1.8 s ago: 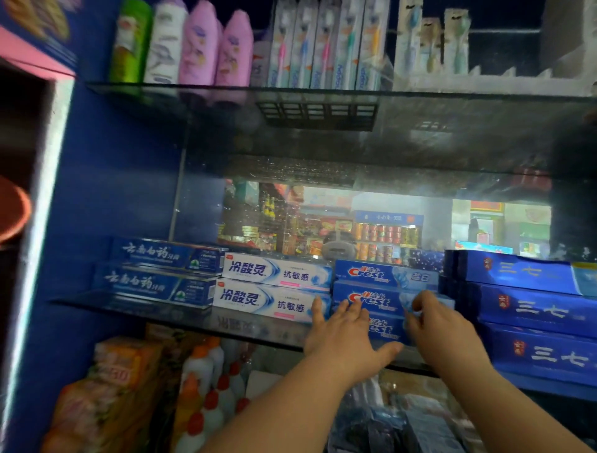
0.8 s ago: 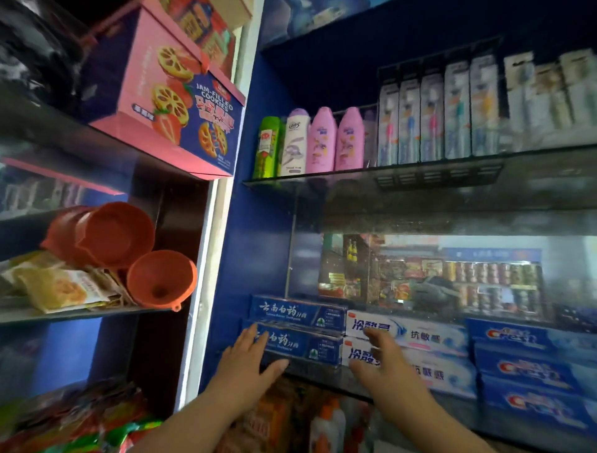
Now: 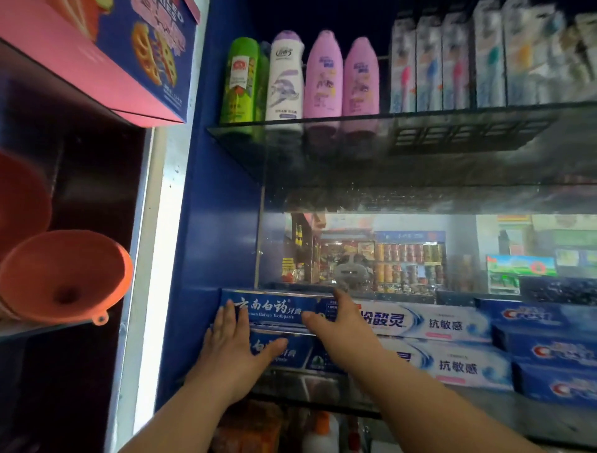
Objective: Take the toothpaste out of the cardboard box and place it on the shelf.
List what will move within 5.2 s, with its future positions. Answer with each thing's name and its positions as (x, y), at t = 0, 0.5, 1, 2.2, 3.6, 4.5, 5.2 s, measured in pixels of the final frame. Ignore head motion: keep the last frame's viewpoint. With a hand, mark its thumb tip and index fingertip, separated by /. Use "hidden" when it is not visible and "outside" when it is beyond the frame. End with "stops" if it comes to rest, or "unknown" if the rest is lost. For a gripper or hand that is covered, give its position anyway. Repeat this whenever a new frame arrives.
left hand: (284, 338)/(241, 297) (297, 340)/(270, 296) (474, 385)/(418, 331) (477, 384)/(407, 325) outside/(579, 341) outside/(566, 334) outside/(583, 347)
right hand: (306, 308)/(334, 283) (412, 330)/(410, 293) (463, 362)/(444, 332) (416, 303)/(416, 285) outside (555, 303)/(529, 290) (551, 309)/(532, 291)

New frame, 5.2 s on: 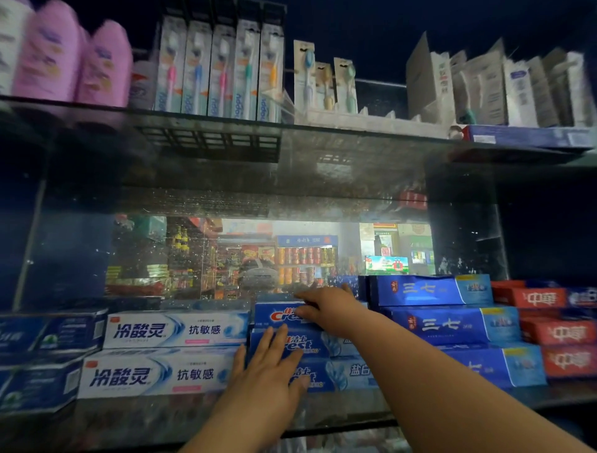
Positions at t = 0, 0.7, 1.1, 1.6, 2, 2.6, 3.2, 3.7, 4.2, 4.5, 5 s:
red and blue Zhonghua toothpaste box: (558, 297) (558, 297) (558, 297) (558, 297) (558, 297) (558, 297) (558, 297) (554, 298) (540, 289) (555, 281) (537, 216)
left hand: (310, 371)/(303, 337) (314, 370)/(288, 340) (437, 360)/(399, 308) (461, 367)/(402, 324) (454, 375)/(389, 319) (439, 367)/(389, 310) (519, 373)/(458, 319) (556, 302)/(531, 266) (537, 294)/(527, 266) (551, 292)/(533, 264) (540, 231)/(520, 212)
right hand: (296, 306)/(294, 290) (477, 397)/(449, 351) (550, 400)/(535, 347) (516, 352)/(504, 304) (500, 342)/(504, 303) (502, 363)/(505, 310) outside outside/(591, 317) outside/(594, 317) outside outside

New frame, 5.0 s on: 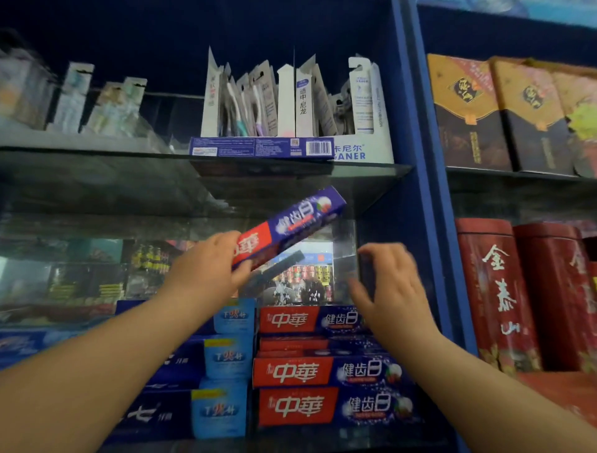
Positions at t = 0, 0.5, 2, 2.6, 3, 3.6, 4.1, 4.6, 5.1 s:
red and blue Zhonghua toothpaste box: (276, 234) (261, 266) (234, 300) (183, 292) (204, 307) (204, 296) (197, 311) (256, 310) (334, 342)
red and blue Zhonghua toothpaste box: (331, 371) (328, 370) (253, 282) (213, 287) (238, 303) (312, 298) (323, 320) (302, 326) (302, 326)
left hand: (254, 251)/(243, 229) (238, 281)/(233, 254) (245, 306)/(263, 306) (194, 306)/(208, 296) (213, 322)/(230, 315) (221, 310)/(230, 299) (209, 327)/(219, 310) (277, 328)/(275, 306) (274, 337)/(218, 281)
right hand: (346, 279)/(354, 250) (321, 393)/(309, 335) (264, 273)/(254, 285) (313, 344)/(315, 309) (296, 320)/(297, 301) (315, 292)/(303, 269) (326, 313)/(311, 296) (281, 272)/(279, 267) (320, 337)/(307, 295)

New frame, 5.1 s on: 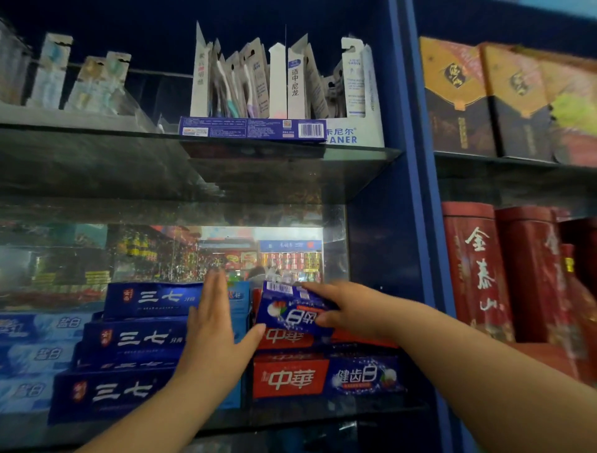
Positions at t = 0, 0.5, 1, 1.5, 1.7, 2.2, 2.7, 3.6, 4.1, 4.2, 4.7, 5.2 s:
red and blue Zhonghua toothpaste box: (325, 319) (313, 266) (326, 305) (319, 300) stops
left hand: (268, 315)/(212, 261) (314, 333)/(251, 266) (288, 328)/(294, 287) (305, 358)/(292, 298) (309, 372)/(293, 295) (312, 378)/(300, 296) (308, 387)/(276, 338) (309, 384)/(287, 311) (308, 378)/(287, 310) (309, 378)/(287, 311) (313, 380)/(286, 311) (305, 372)/(284, 308)
right hand: (312, 315)/(299, 275) (307, 248)/(304, 233) (328, 312)/(325, 262) (338, 330)/(333, 309) (331, 321)/(331, 301) (330, 291)/(327, 282) (330, 290)/(326, 282) (323, 348)/(337, 302) stops

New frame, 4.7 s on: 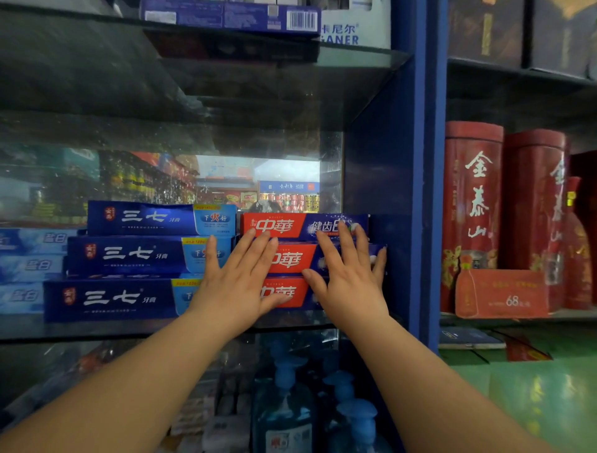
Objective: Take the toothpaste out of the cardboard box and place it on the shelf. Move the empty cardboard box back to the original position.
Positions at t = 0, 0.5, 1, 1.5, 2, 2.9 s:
left hand: (292, 293)/(270, 232) (287, 288)/(269, 229) (291, 296)/(270, 237) outside/(396, 352) outside outside
right hand: (307, 266)/(323, 226) (309, 266)/(325, 224) (317, 308)/(328, 249) outside outside outside

